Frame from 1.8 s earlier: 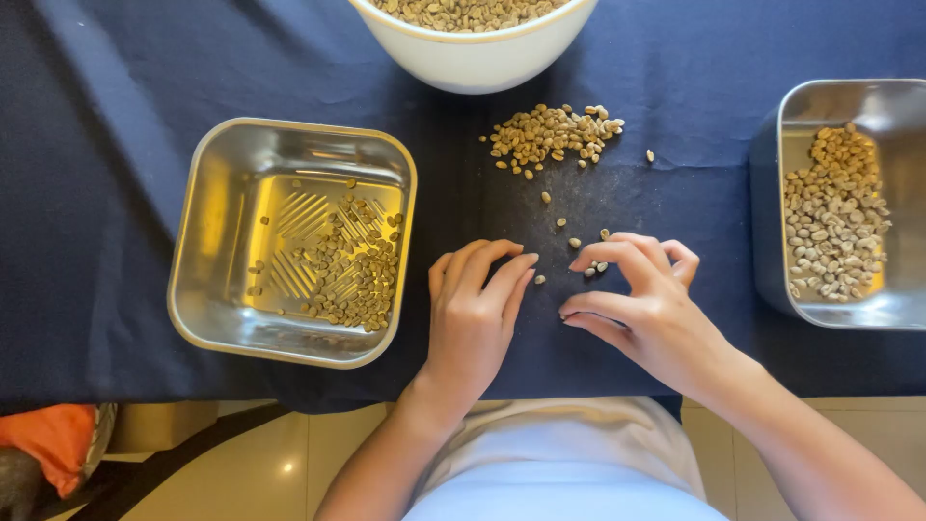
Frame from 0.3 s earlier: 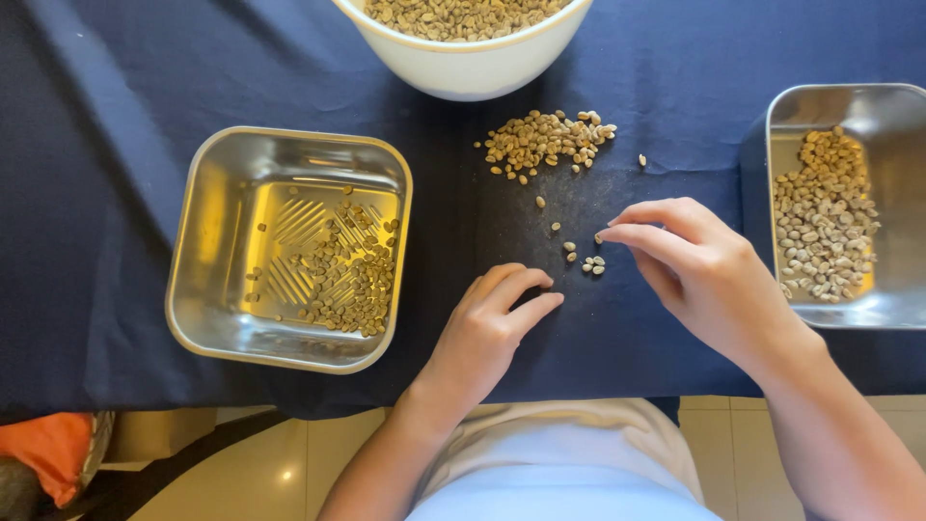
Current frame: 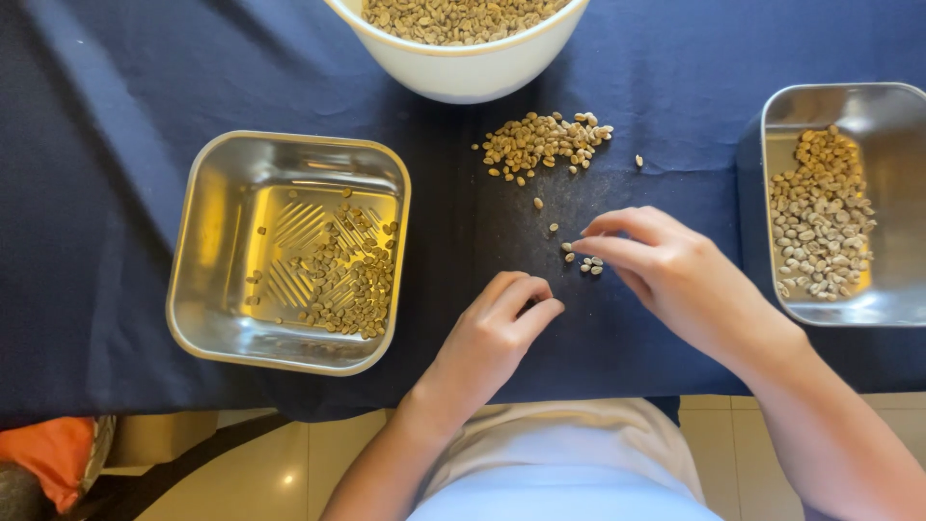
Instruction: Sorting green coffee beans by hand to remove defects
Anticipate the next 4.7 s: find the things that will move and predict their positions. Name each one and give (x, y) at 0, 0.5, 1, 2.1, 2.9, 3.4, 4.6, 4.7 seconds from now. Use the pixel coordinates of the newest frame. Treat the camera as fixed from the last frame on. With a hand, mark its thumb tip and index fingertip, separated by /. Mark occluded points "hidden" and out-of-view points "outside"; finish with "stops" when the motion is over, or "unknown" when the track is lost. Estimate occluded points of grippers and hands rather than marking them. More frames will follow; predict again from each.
pale green coffee bean: (553, 227) (553, 227) (553, 227) (553, 227) (551, 235) (555, 310) stops
left hand: (539, 304)/(554, 306) (535, 303)/(538, 316) (518, 307)/(531, 313) (534, 293)/(545, 288) (530, 295)/(538, 290) stops
right hand: (611, 255)/(577, 247) (565, 261)/(580, 258) (618, 259)/(601, 252) (567, 213)/(557, 207) (558, 234)/(562, 223) (582, 289)/(585, 293) (582, 267)/(576, 266) (574, 267)/(569, 264)

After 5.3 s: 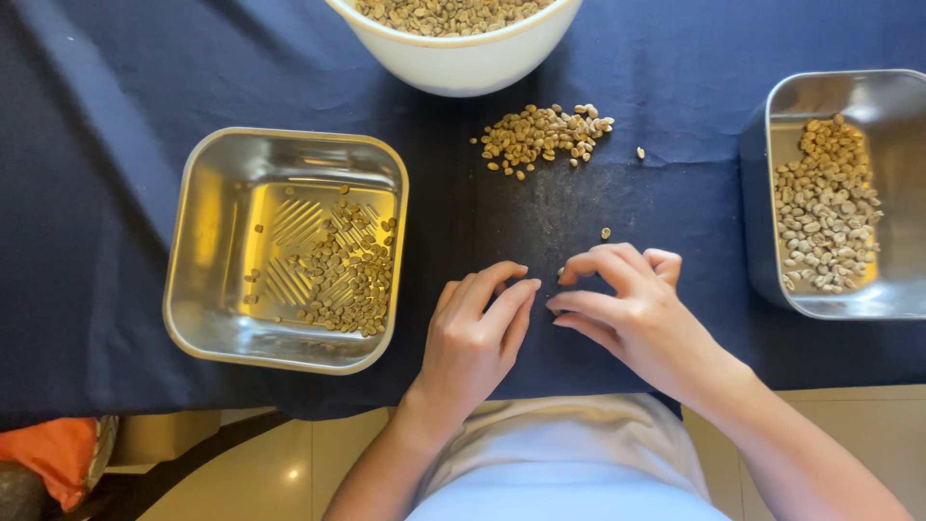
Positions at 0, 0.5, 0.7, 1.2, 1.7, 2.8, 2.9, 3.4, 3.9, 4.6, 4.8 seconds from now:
pale green coffee bean: (560, 271) (560, 271) (560, 271) (560, 271) (560, 271) (560, 271) (560, 271) (560, 271) (560, 271) (560, 271) (553, 293)
right hand: (556, 315)/(555, 309) (766, 248)/(754, 243) (757, 207)/(758, 201) (570, 276)/(575, 259) (623, 236)/(611, 234) (586, 269)/(581, 273) (588, 271)/(581, 271) (589, 277)/(555, 283) (584, 276)/(560, 280) (570, 282)/(564, 282) (562, 292)/(559, 295)

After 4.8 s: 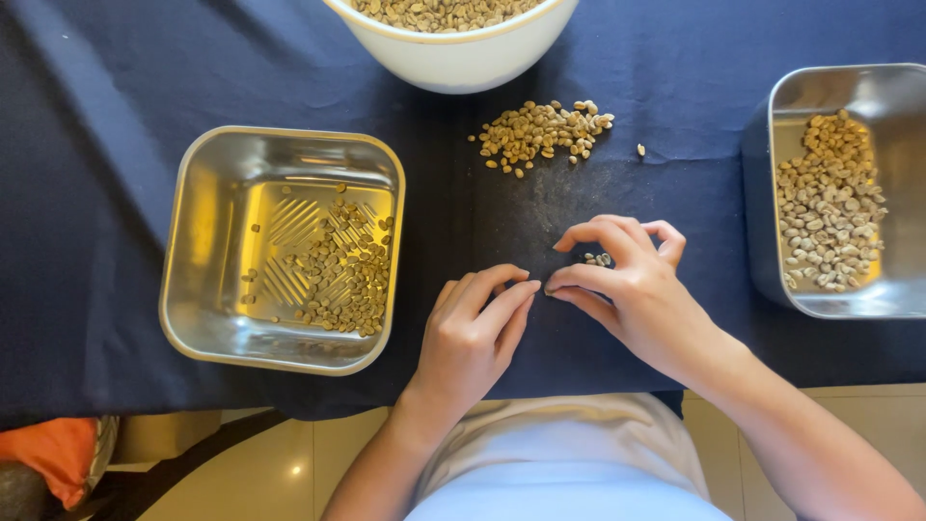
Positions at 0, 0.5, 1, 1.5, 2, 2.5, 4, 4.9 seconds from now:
pale green coffee bean: (590, 260) (587, 263) (584, 265) (558, 306) (558, 306) (558, 306) (558, 311) hidden
pale green coffee bean: (589, 256) (589, 256) (589, 256) (589, 256) (567, 301) (567, 301) hidden hidden
left hand: (524, 293)/(534, 283) (525, 294)/(534, 282) (538, 304)/(555, 281) (537, 301)/(545, 277) (538, 300)/(540, 285) (538, 300)/(542, 279) (538, 301)/(541, 288) (534, 299)/(540, 287)
right hand: (560, 290)/(557, 293) (587, 276)/(576, 273) (592, 269)/(590, 268) (607, 283)/(586, 286) (576, 298)/(582, 298) (572, 309)/(575, 297) (560, 309)/(566, 308) (560, 294)/(564, 303)

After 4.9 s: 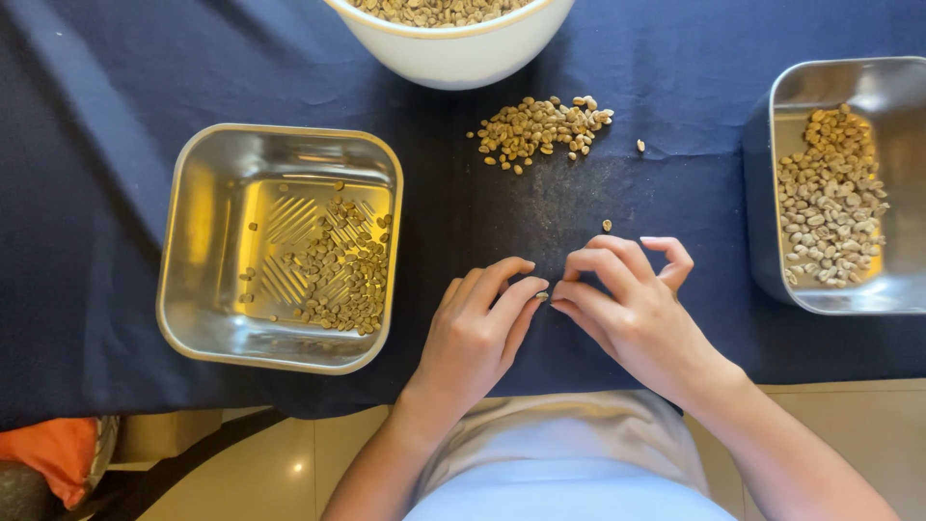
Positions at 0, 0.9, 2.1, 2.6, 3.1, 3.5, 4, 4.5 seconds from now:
pale green coffee bean: hidden (554, 297) (532, 299) (534, 305) (542, 303) stops
left hand: (533, 297)/(539, 285) (544, 297)/(533, 295) (509, 274)/(519, 265) (508, 274)/(521, 267) (504, 273)/(515, 267) (504, 274)/(515, 268) (502, 275)/(521, 269) (513, 280)/(526, 273)
right hand: (559, 292)/(563, 300) (601, 278)/(596, 285) (584, 298)/(549, 287) (547, 317)/(540, 315) (549, 312)/(533, 310) (584, 294)/(562, 294) (584, 277)/(572, 274) (559, 297)/(558, 298)

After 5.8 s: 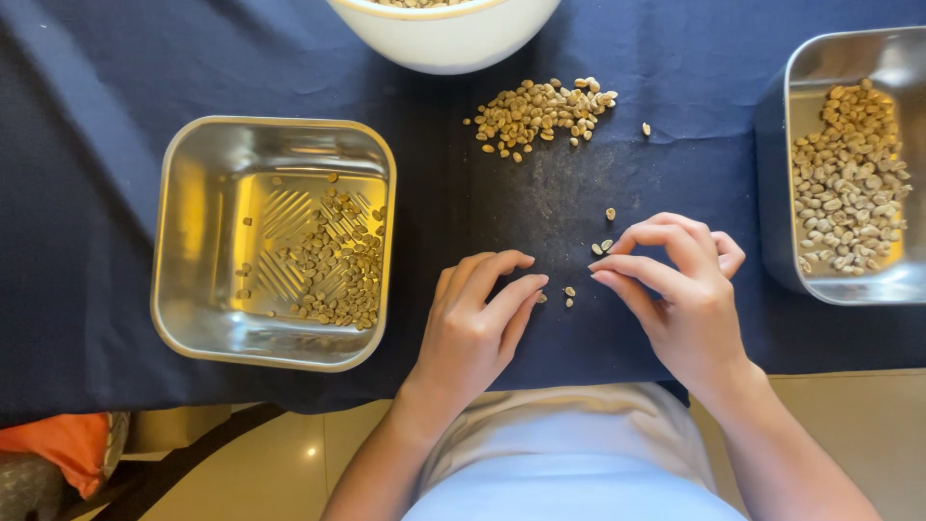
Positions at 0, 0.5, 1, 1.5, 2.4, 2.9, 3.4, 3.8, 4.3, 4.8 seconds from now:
pale green coffee bean: (596, 249) (596, 249) (596, 249) (596, 249) (584, 285) (586, 290) (586, 290) (586, 290) (585, 286) (592, 282)
left hand: (533, 286)/(544, 280) (534, 287)/(545, 280) (567, 311)/(572, 302) (561, 295)/(553, 295) (566, 310)/(571, 293) (544, 292)/(549, 291) stops
right hand: (596, 265)/(603, 268) (589, 283)/(587, 283) (584, 290)/(573, 288) (636, 244)/(626, 236) (598, 283)/(583, 284) (608, 300)/(636, 299) (587, 289)/(592, 289) (610, 266)/(612, 254) (593, 280)/(594, 279) (630, 263)/(619, 262)

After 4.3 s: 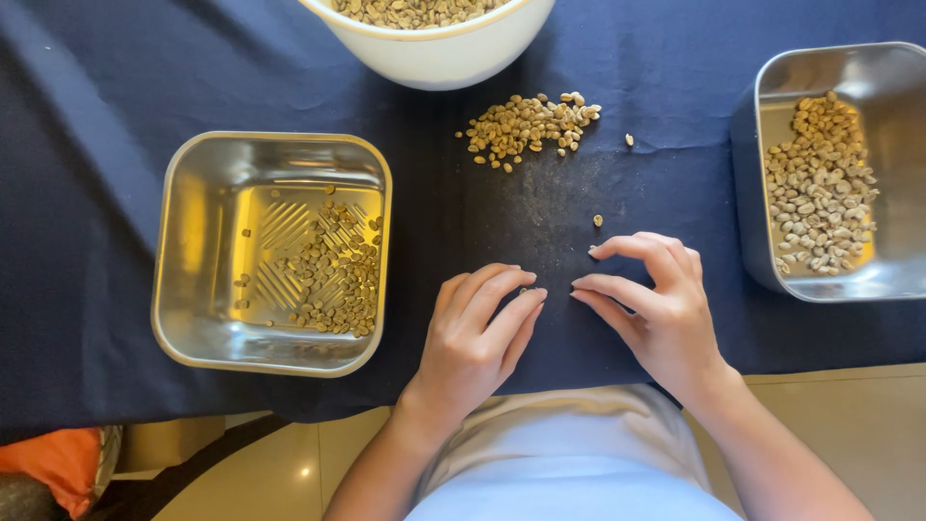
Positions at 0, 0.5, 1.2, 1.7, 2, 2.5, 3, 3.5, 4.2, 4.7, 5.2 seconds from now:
pale green coffee bean: (593, 249) (593, 249) (593, 249) (593, 249) (586, 261) (587, 302) (581, 307) (577, 297) (569, 298) (567, 303) hidden
left hand: (539, 301)/(544, 294) (535, 297)/(541, 293) (541, 298)/(543, 290) (532, 295)/(539, 300) (534, 295)/(540, 297) (558, 320)/(579, 295) (549, 317)/(548, 321) (550, 313)/(547, 319) (537, 303)/(544, 295) (536, 302)/(541, 295) (559, 321)/(573, 305)
right hand: (583, 284)/(583, 283) (617, 267)/(607, 266) (595, 281)/(588, 271) (622, 249)/(622, 239) (594, 257)/(598, 253) (607, 297)/(604, 288) (589, 310)/(589, 305) (590, 299)/(589, 293) (580, 294)/(579, 299) (593, 305)/(589, 304) (624, 258)/(592, 236)

